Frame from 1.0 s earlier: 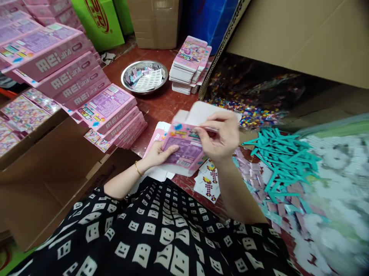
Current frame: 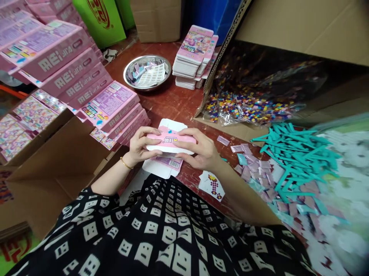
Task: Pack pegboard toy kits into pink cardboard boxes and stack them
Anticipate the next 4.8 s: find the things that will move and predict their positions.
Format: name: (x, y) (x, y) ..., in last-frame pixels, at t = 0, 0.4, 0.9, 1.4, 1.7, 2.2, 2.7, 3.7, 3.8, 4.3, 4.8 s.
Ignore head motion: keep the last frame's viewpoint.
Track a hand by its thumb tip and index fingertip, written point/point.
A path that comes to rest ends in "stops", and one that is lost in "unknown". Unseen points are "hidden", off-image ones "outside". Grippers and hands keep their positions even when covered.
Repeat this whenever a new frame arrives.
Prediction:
pink cardboard toy box: (171, 143) (163, 144) (178, 148) (186, 130) (224, 154) (218, 161) (199, 157) (186, 151) (188, 153) (224, 160) (224, 160)
white pattern card: (220, 167) (220, 167) (220, 167) (220, 167) (220, 167) (220, 167) (220, 167) (220, 167) (220, 167) (230, 165) (351, 229)
clear bag of colorful pegs: hidden hidden hidden hidden hidden hidden hidden hidden hidden (231, 112) (209, 124)
left hand: (163, 152)/(161, 140) (158, 148)/(159, 143) (170, 148)/(172, 129) (147, 127)/(153, 119) (173, 154)/(161, 120) (184, 174)/(192, 147) (176, 157)/(169, 130) (185, 136)/(180, 120) (199, 134)/(195, 121) (241, 106)/(232, 108) (217, 122)/(212, 119)
right hand: (175, 155)/(173, 141) (173, 153)/(163, 144) (168, 149)/(160, 141) (216, 154)/(215, 138) (227, 150)/(211, 151) (214, 137)/(198, 143) (228, 134)/(232, 135) (221, 168)/(228, 165) (220, 166)/(227, 164) (234, 166)/(236, 173) (348, 237)/(357, 237)

